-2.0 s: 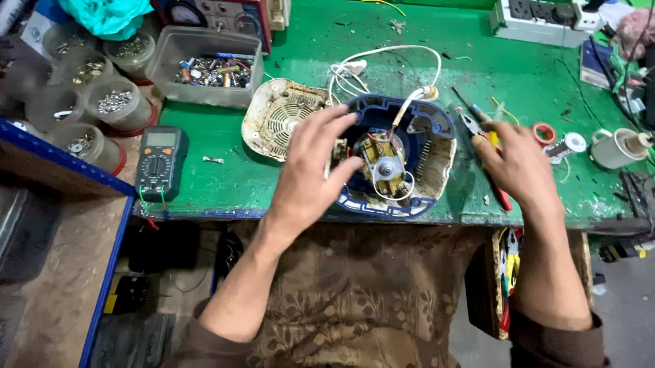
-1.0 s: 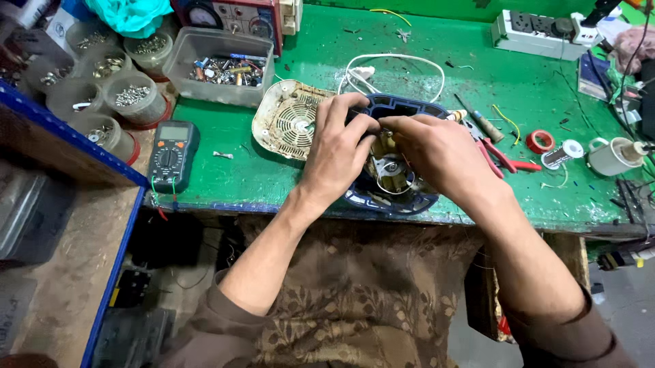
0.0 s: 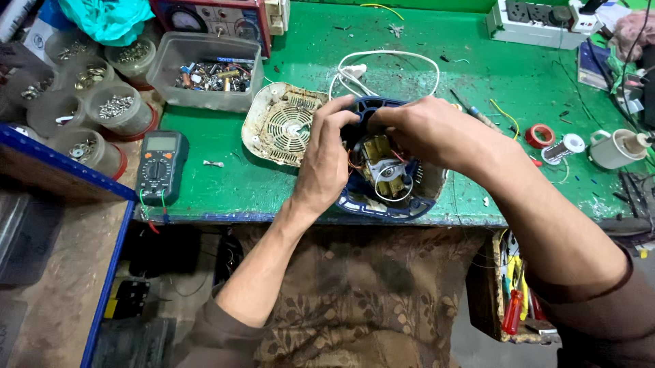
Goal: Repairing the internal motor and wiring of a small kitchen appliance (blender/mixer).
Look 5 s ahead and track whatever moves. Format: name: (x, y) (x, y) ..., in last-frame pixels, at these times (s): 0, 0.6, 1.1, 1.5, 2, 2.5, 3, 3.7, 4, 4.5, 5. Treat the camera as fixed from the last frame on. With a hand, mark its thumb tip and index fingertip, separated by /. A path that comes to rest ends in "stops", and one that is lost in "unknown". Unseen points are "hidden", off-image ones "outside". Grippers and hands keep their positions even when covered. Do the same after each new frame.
left hand: (333, 137)/(359, 119) (335, 142)/(368, 124) (344, 138)/(373, 134) (338, 138)/(369, 136) (348, 132)/(367, 145) (344, 136)/(369, 137) (344, 137)/(372, 140) (342, 133)/(373, 139) (355, 136)/(375, 133) (363, 140)/(378, 130) (377, 137)/(378, 127)
right hand: (396, 138)/(378, 133) (392, 141)/(386, 132) (391, 138)/(384, 129) (390, 139)/(384, 131) (389, 138)/(387, 131) (387, 137)/(385, 131) (389, 136)/(389, 130) (386, 137)/(388, 131) (387, 137)/(385, 133) (391, 133)/(391, 127) (395, 131)/(391, 126)

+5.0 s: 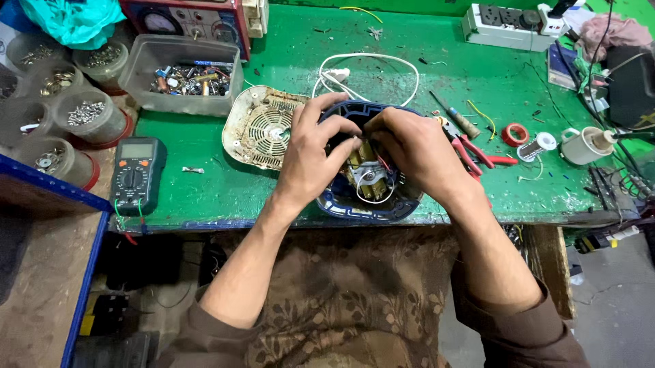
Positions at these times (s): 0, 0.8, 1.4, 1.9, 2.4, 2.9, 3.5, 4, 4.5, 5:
small wire insulation sleeve: hidden hidden (337, 126) (364, 141) (370, 148) (338, 133) (355, 120) (355, 117) stops
left hand: (357, 141)/(357, 131) (340, 95)/(344, 89) (325, 104)/(328, 93) (356, 124)/(363, 113) (370, 158)/(365, 133) (342, 139)/(340, 127) (356, 128)/(353, 121) stops
right hand: (374, 135)/(371, 130) (387, 139)/(372, 134) (395, 139)/(370, 122) (358, 160)/(368, 140) (374, 155)/(377, 148) (395, 139)/(386, 129) (379, 141)/(370, 136) (380, 140)/(372, 137) (379, 142)/(367, 140) (378, 148)/(370, 129)

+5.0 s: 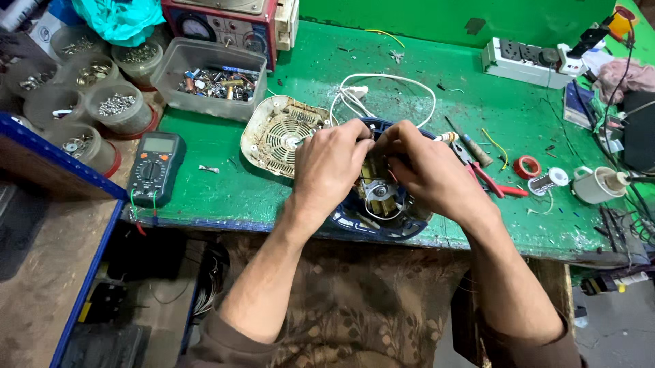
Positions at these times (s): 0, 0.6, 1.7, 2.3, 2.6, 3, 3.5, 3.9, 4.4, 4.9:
left hand: (371, 141)/(368, 137) (372, 142)/(367, 140) (370, 139)/(366, 134) (372, 148)/(366, 147) (372, 155)/(361, 160) (353, 140)/(369, 126) (367, 145)/(375, 132) (375, 147)/(372, 138) (372, 148)/(374, 136) (370, 148)/(370, 140)
right hand: (392, 166)/(385, 147) (394, 163)/(388, 144) (389, 161)/(382, 132) (392, 163)/(385, 134) (391, 158)/(386, 134) (398, 166)/(394, 143) (395, 166)/(386, 144) (386, 166)/(385, 139) (387, 167)/(382, 144) (387, 166)/(379, 155)

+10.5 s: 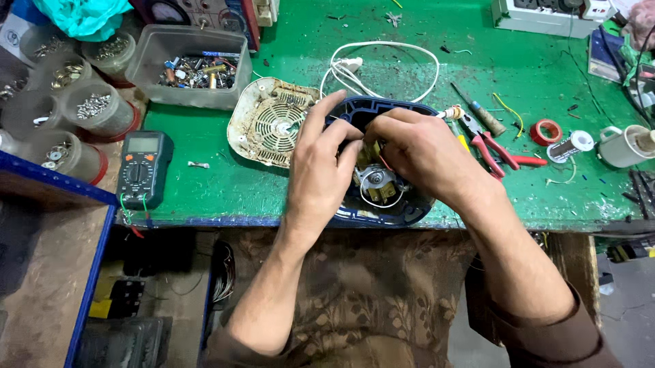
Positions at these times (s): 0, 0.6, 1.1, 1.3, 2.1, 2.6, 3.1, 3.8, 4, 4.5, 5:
right hand: (392, 146)/(374, 141) (393, 146)/(374, 142) (392, 146)/(381, 140) (392, 145)/(382, 139) (391, 144)/(365, 135) (388, 146)/(367, 141) (389, 140)/(380, 138) (446, 170)/(433, 155) (428, 160)/(414, 142) (400, 150)/(378, 139) (395, 133)/(383, 139)

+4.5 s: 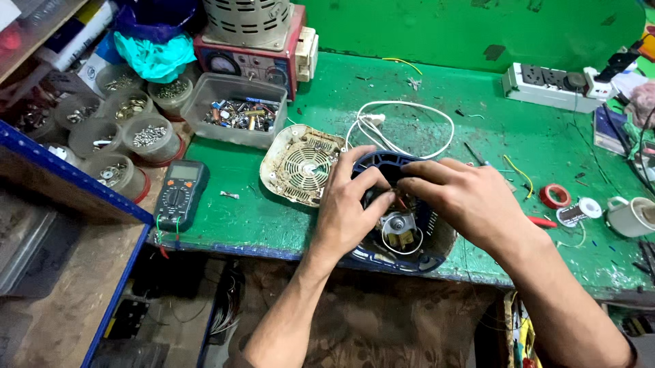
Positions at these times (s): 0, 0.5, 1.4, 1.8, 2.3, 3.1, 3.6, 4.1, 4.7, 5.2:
left hand: (392, 196)/(385, 190) (380, 191)/(388, 186) (361, 183)/(393, 183) (361, 189)/(392, 185) (359, 191)/(392, 185) (363, 186)/(390, 185) (360, 189)/(388, 185) (382, 190)/(384, 187) (384, 188)/(385, 185) (371, 207)/(379, 191)
right hand: (422, 199)/(402, 187) (418, 183)/(407, 188) (421, 184)/(406, 180) (412, 192)/(407, 181) (410, 191)/(405, 180) (403, 190)/(399, 177) (401, 189)/(398, 181) (396, 186)/(393, 181) (397, 190)/(393, 178) (408, 185)/(401, 177)

